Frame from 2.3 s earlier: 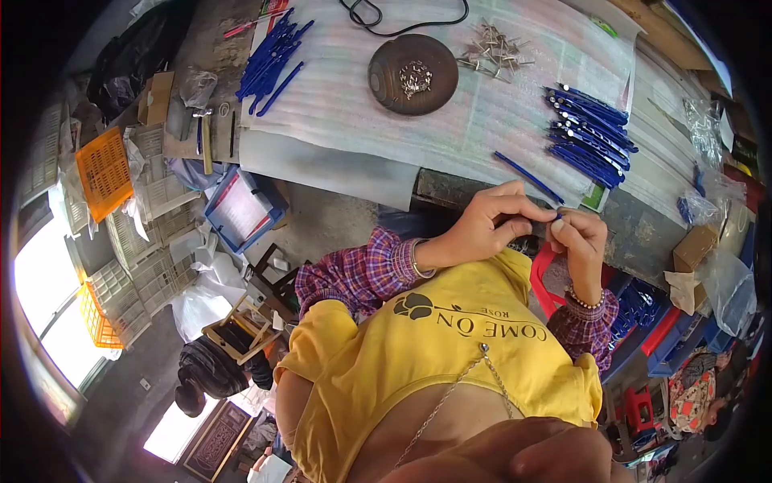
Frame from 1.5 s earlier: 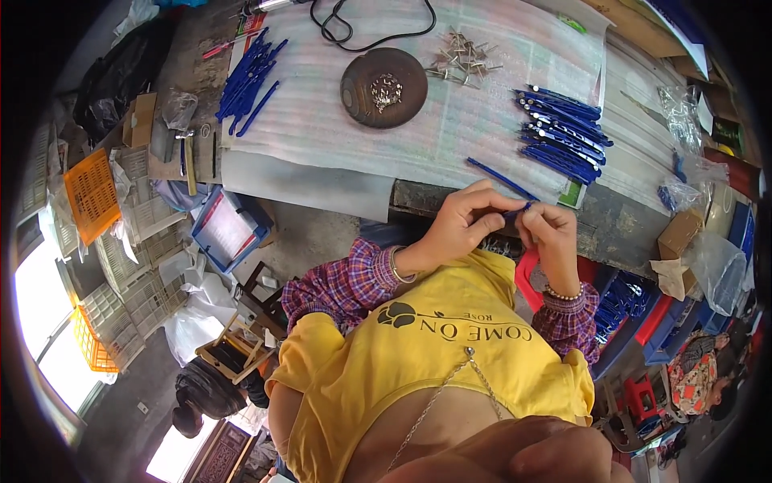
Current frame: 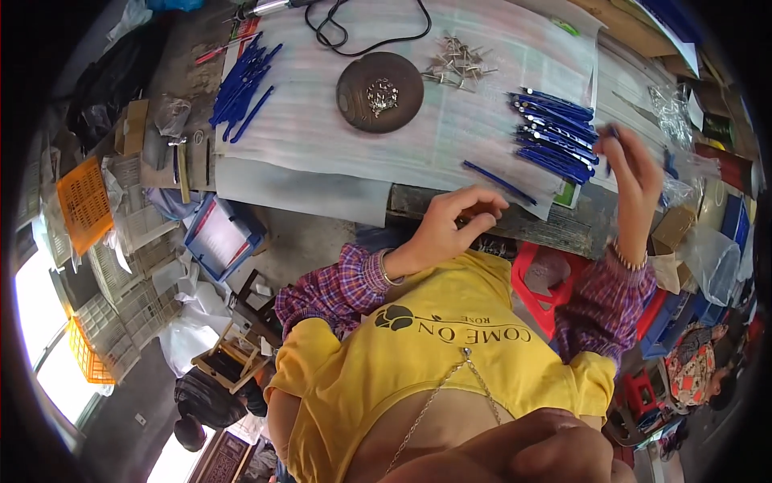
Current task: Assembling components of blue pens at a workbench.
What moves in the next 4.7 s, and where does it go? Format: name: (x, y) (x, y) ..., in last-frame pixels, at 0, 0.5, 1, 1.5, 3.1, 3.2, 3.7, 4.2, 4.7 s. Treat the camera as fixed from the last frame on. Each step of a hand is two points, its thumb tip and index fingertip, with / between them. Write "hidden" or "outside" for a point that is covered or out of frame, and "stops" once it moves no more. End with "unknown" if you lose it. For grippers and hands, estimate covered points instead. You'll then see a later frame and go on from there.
blue plastic pen part: (610, 142) (556, 112) (562, 156) (602, 165) (598, 186) (584, 195) (518, 203) (499, 208) (490, 201)
blue plastic pen part: (499, 181) (505, 188) (516, 193) (566, 166) hidden hidden hidden hidden hidden
left hand: (489, 220)/(501, 204) (480, 186)/(494, 172) (486, 182)/(494, 171) (514, 176)/(530, 149) (508, 202)/(518, 183) (511, 205)/(522, 186) (490, 220)/(493, 214) (464, 192)/(472, 189) (461, 198)/(468, 190)
right hand: (614, 139)/(604, 134) (543, 107)/(546, 98) (551, 152)/(552, 130) (600, 177)/(594, 159) (580, 194)/(583, 179) (564, 206)/(568, 189) (501, 220)/(501, 208) (501, 217)/(501, 202) (501, 209)/(499, 195)

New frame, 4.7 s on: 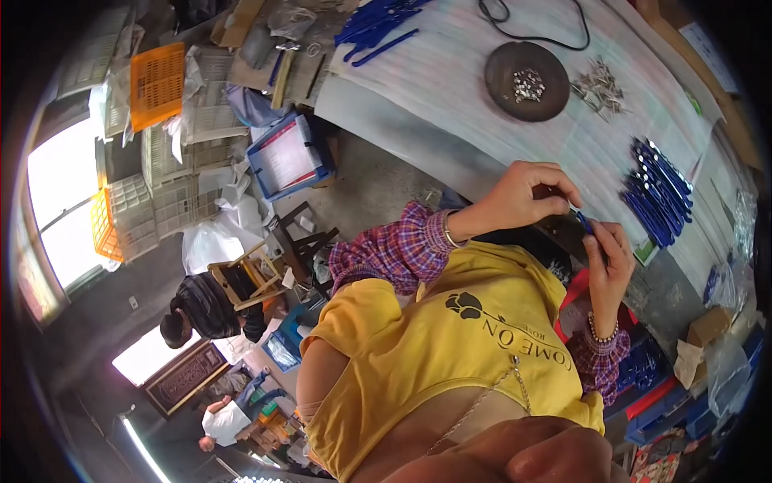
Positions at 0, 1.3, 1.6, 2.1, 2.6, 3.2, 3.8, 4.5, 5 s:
blue plastic pen part: (585, 223) (583, 226) (585, 235) (590, 208) (602, 241) (597, 245) (597, 246) (596, 238) (599, 237)
left hand: (563, 209)/(572, 204) (559, 216)/(569, 207) (570, 225)/(577, 212) (579, 212)/(584, 213) (578, 241)/(595, 236) (577, 253)/(592, 247) (577, 252)/(592, 246) (576, 238)/(587, 230) (575, 237)/(590, 232)
right hand: (591, 235)/(594, 222) (584, 241)/(589, 227) (578, 245)/(578, 233) (581, 240)/(577, 229) (599, 245)/(603, 244) (592, 253)/(591, 259) (590, 251)/(597, 255) (594, 242)/(589, 242) (596, 244)/(598, 241)

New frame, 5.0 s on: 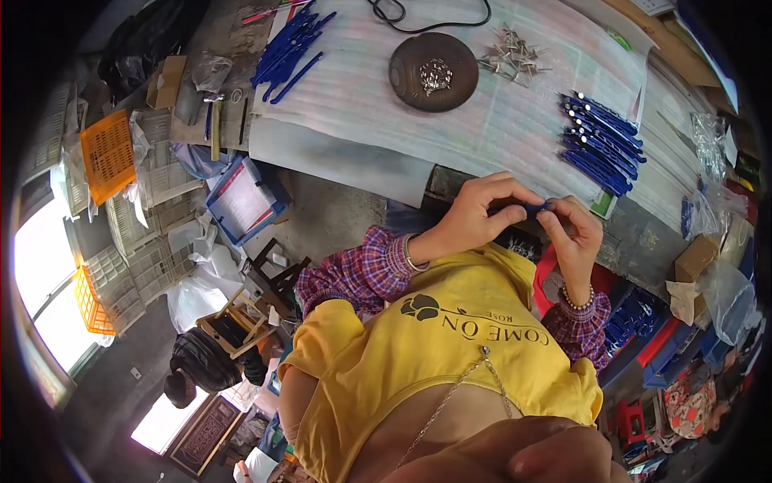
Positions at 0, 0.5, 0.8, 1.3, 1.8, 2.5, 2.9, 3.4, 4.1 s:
blue plastic pen part: (538, 208) (540, 208) (506, 191) (525, 195) (573, 179) (562, 178) stops
blue plastic pen part: (296, 77) (296, 77) (296, 77) (296, 77) (296, 77) (298, 84) (345, 125) (362, 127) (382, 58)
small metal pin: hidden hidden hidden hidden hidden hidden (536, 71) (529, 101) (505, 149)
left hand: (520, 213)/(534, 203) (519, 213)/(537, 207) (524, 265)/(542, 258) (329, 108)/(329, 89) (290, 91)/(289, 73) (295, 89)/(299, 84) (338, 132)/(349, 115) (341, 121)/(363, 115) (399, 71)/(394, 56)
right hand: (544, 213)/(545, 210) (557, 208)/(547, 218) (543, 198)/(527, 202) (537, 197)/(521, 187) (583, 192)/(584, 177) (565, 138)/(562, 116) (549, 87)/(540, 63) (544, 113)/(535, 98) (515, 160)/(509, 145)

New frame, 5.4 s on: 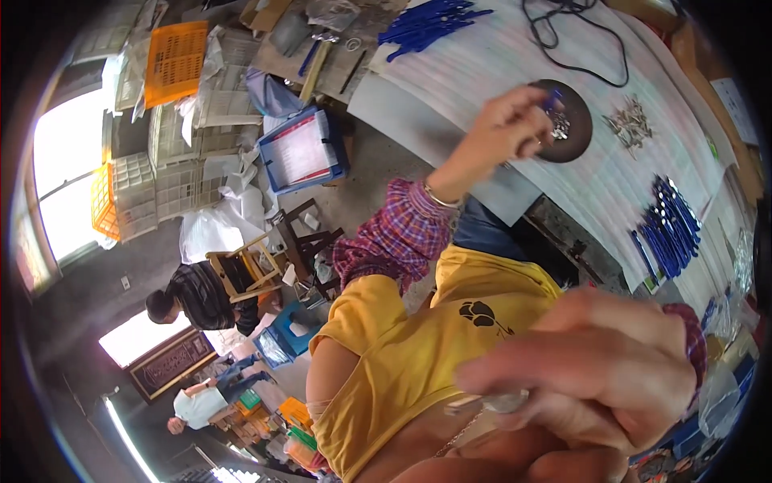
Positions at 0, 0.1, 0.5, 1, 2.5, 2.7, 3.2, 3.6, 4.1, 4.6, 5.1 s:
blue plastic pen part: (543, 114) (558, 148) (553, 187) (561, 203) (542, 173) (536, 164) (566, 198) (570, 220) (572, 228) (578, 229) (580, 231)
small metal pin: (489, 400) (516, 420) (596, 233) (580, 233) (582, 232) (580, 232) (583, 235) stops
left hand: (544, 117)/(552, 104) (565, 140)/(575, 132) (566, 179)/(573, 172) (563, 191)/(568, 183) (555, 160)/(566, 167) (546, 149)/(560, 154) (573, 187)/(583, 194) (576, 206)/(587, 206) (574, 219)/(581, 214) (577, 226)/(578, 221) (580, 237)/(574, 226)
right hand: (492, 420)/(481, 363) (502, 425)/(511, 376) (592, 251)/(592, 231) (580, 244)/(580, 231) (583, 243)/(580, 230) (581, 242)/(579, 229) (582, 246)/(581, 231) (588, 250)/(587, 234) (582, 248)/(581, 233) (582, 249)/(582, 233) (584, 251)/(592, 237)

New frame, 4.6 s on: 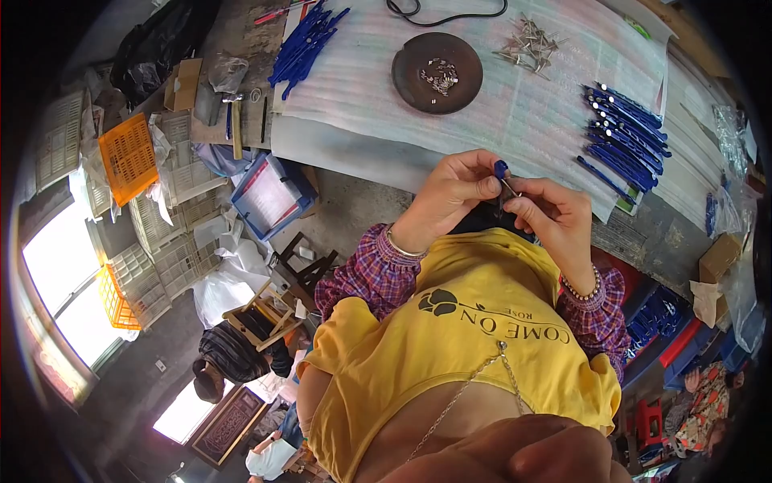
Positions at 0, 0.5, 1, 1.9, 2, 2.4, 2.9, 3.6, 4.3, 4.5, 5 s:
small metal pin: (510, 188) (510, 188) (517, 183) (519, 182) (521, 180) (522, 185) (533, 179) (523, 193) (516, 190) (518, 180) (523, 188)
left hand: (496, 182)/(499, 175) (504, 191)/(493, 183) (511, 179)/(510, 172) (511, 177)/(512, 173) (514, 176)/(514, 174) (514, 187)/(516, 175) (513, 180)/(516, 168) (507, 180)/(510, 171) (512, 191)/(507, 180) (510, 183)/(506, 176) (511, 186)/(514, 174)
right hand: (514, 203)/(509, 186) (517, 204)/(515, 187) (522, 195)/(520, 183) (523, 189)/(520, 184) (526, 186)/(524, 180) (530, 192)/(528, 185) (536, 191)/(539, 181) (528, 207)/(525, 192) (521, 209)/(523, 195) (521, 204)/(521, 193) (528, 195)/(524, 190)

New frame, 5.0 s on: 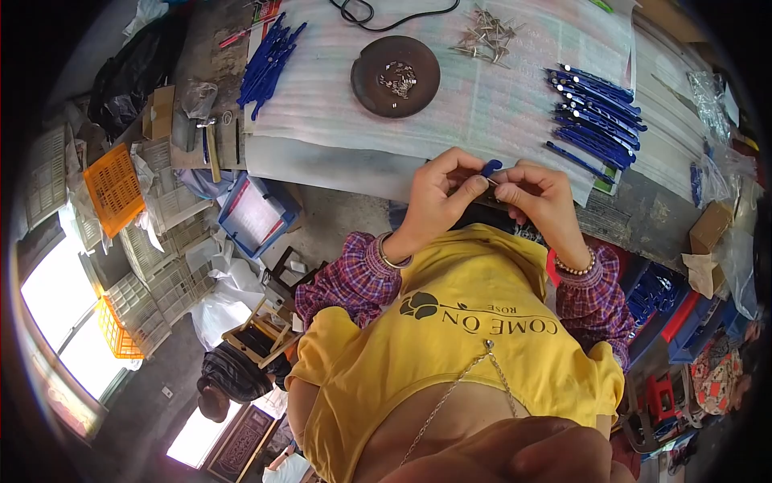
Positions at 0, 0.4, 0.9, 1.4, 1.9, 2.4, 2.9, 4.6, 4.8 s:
blue plastic pen part: (482, 178) (489, 177) (487, 195) (489, 201) (494, 177) (508, 167) (487, 164) (476, 177) (479, 178)
left hand: (482, 182)/(483, 169) (486, 183)/(489, 166) (492, 189)/(489, 153) (479, 216)/(496, 165) (491, 196)/(494, 160) (501, 189)/(510, 167) (492, 178)/(491, 159) (476, 185)/(478, 172) (481, 188)/(479, 173)
right hand: (499, 189)/(495, 184) (502, 183)/(498, 182) (509, 181)/(507, 174) (510, 181)/(510, 176) (504, 193)/(504, 183) (520, 195)/(516, 188) (522, 190)/(515, 181) (498, 201)/(493, 183) (498, 202)/(493, 182)

